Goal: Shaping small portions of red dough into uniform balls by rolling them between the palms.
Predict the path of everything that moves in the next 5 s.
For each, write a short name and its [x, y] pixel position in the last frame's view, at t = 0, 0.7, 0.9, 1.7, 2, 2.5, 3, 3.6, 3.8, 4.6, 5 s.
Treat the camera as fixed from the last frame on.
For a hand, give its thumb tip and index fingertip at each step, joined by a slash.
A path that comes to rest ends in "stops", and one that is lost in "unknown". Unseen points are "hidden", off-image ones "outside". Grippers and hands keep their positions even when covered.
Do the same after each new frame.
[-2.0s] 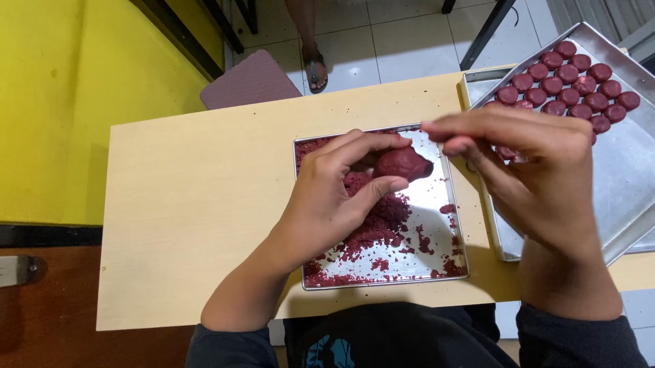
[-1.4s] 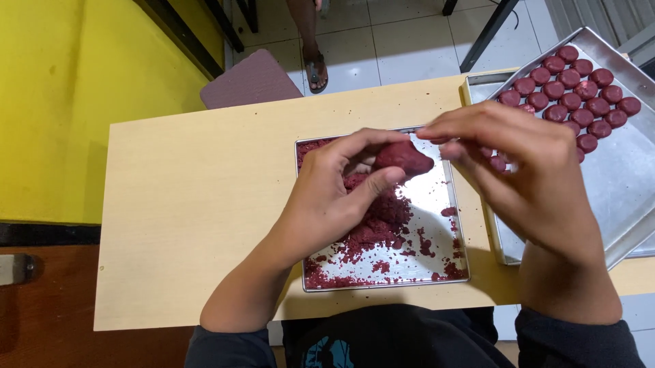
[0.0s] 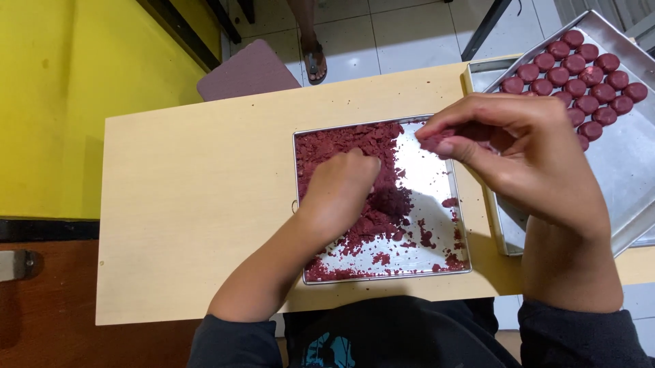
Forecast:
small red dough ball: [434, 142] [443, 127] [426, 120] [408, 143] [402, 146] [408, 143] [407, 136] [408, 139] [369, 180] hidden hidden
left hand: [342, 184]/[361, 182] [384, 183]/[369, 190] [389, 182]/[374, 197] [399, 157]/[397, 130] [400, 157]/[400, 128] [402, 153]/[409, 126] [398, 144]/[407, 118] [371, 152]/[395, 127] [335, 117]/[377, 64] [334, 126]/[395, 98] [323, 122]/[380, 84]
right hand: [428, 147]/[423, 135] [433, 133]/[428, 119] [450, 111]/[413, 102] [412, 161]/[406, 129] [421, 139]/[410, 139] [431, 148]/[433, 138] [468, 148]/[456, 134] [415, 151]/[408, 119] [384, 197]/[382, 185] [338, 315]/[305, 261] [354, 238]/[316, 157]

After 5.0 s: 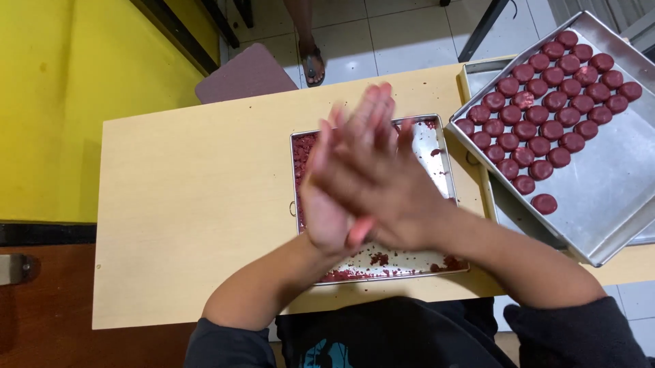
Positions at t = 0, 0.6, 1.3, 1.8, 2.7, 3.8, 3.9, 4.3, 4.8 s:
left hand: [322, 122]/[378, 84] [321, 113]/[402, 85] [336, 131]/[384, 88] [331, 127]/[381, 84] [346, 119]/[423, 102] [319, 121]/[375, 81] [319, 120]/[373, 79] [327, 123]/[365, 83] [321, 127]/[364, 81]
right hand: [354, 238]/[315, 157] [366, 216]/[340, 196] [362, 213]/[343, 197] [352, 211]/[337, 193] [369, 221]/[345, 210] [366, 212]/[335, 202] [367, 205]/[344, 194] [345, 223]/[337, 205] [350, 218]/[335, 198]

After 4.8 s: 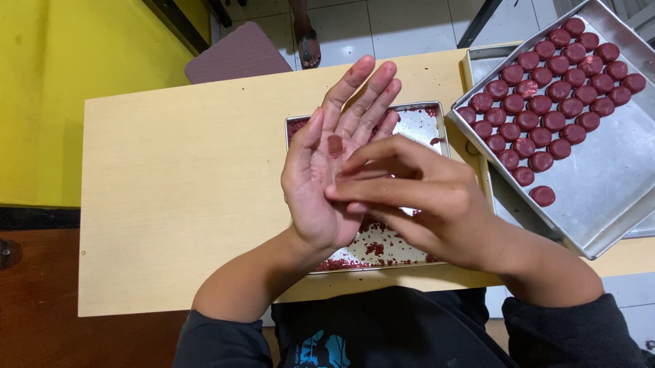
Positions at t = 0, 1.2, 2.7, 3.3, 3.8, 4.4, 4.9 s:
small red dough ball: [351, 191] [350, 175] [358, 185] hidden hidden hidden hidden
left hand: [320, 111]/[367, 63] [331, 113]/[373, 68] [328, 107]/[390, 70] [322, 133]/[388, 116] [351, 121]/[408, 96] [316, 149]/[354, 107] [308, 145]/[387, 95]
right hand: [349, 210]/[334, 189] [371, 184]/[359, 173] [359, 190]/[345, 182] [363, 245]/[324, 155] [335, 316]/[277, 253] [354, 359]/[276, 260] [350, 255]/[305, 169]

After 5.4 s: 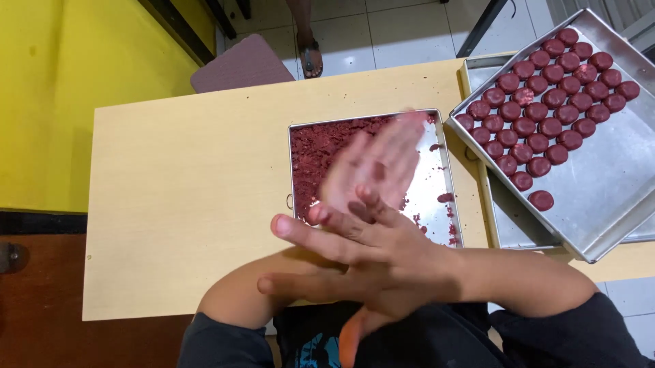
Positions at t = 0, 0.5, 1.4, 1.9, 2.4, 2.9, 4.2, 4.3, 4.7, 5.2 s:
small red dough ball: hidden hidden hidden hidden hidden hidden [346, 178] [339, 180] [337, 180] [358, 197]
left hand: [328, 168]/[381, 123] [345, 131]/[400, 104] [352, 145]/[402, 108] [350, 129]/[414, 102] [336, 126]/[388, 108] [330, 180]/[377, 142] [308, 107]/[378, 64] [306, 105]/[373, 61] [297, 107]/[363, 57] [314, 114]/[369, 69]
right hand: [345, 361]/[272, 265] [341, 365]/[270, 278] [365, 279]/[316, 175] [373, 214]/[395, 187] [351, 302]/[311, 200] [383, 322]/[304, 213] [363, 225]/[332, 176] [375, 236]/[339, 167] [376, 250]/[340, 171] [364, 196]/[352, 184]

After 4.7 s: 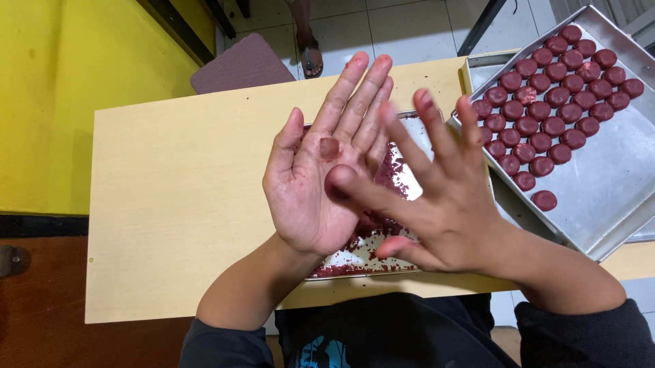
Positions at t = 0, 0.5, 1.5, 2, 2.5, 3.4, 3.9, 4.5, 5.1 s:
small red dough ball: [339, 183] [362, 199] [331, 193] [330, 194] [335, 188] [353, 215] [521, 188] [574, 180] [555, 184]
left hand: [298, 110]/[364, 58] [315, 116]/[371, 69] [293, 109]/[360, 48] [296, 110]/[354, 48] [300, 108]/[353, 48] [320, 107]/[377, 59] [300, 104]/[339, 60] [326, 108]/[348, 73] [328, 109]/[348, 76]
right hand: [378, 253]/[341, 174] [366, 199]/[354, 187] [385, 269]/[330, 178] [371, 265]/[324, 175] [361, 265]/[318, 193] [356, 215]/[355, 204] [624, 142]/[609, 119] [576, 180]/[580, 166] [540, 210]/[564, 180]

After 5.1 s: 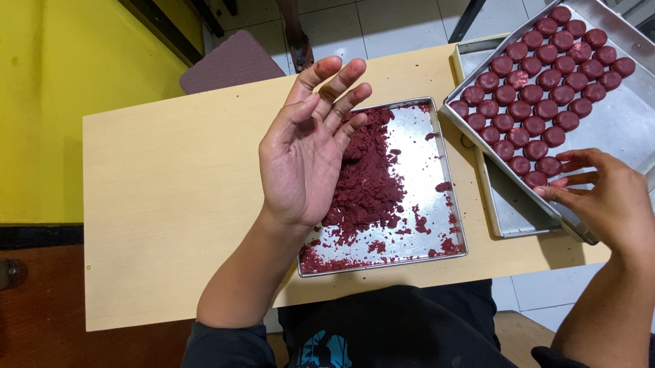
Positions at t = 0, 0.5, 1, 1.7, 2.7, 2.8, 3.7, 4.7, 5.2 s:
small red dough ball: hidden hidden [369, 137] [383, 131] [393, 137] [393, 141] [398, 166] [403, 153] [389, 141]
left hand: [314, 101]/[333, 66] [352, 169]/[354, 143] [337, 149]/[364, 132] [393, 155]/[376, 109] [398, 151]/[392, 126] [402, 155]/[394, 130] [406, 178]/[400, 153] [400, 161]/[407, 134] [394, 157]/[391, 123]
right hand: [535, 193]/[558, 163] [412, 180]/[411, 152] [372, 148]/[367, 120] [384, 142]/[384, 113] [405, 138]/[410, 134] [407, 144]/[411, 139] [410, 170]/[415, 163] [435, 150]/[441, 139] [408, 173]/[407, 144]

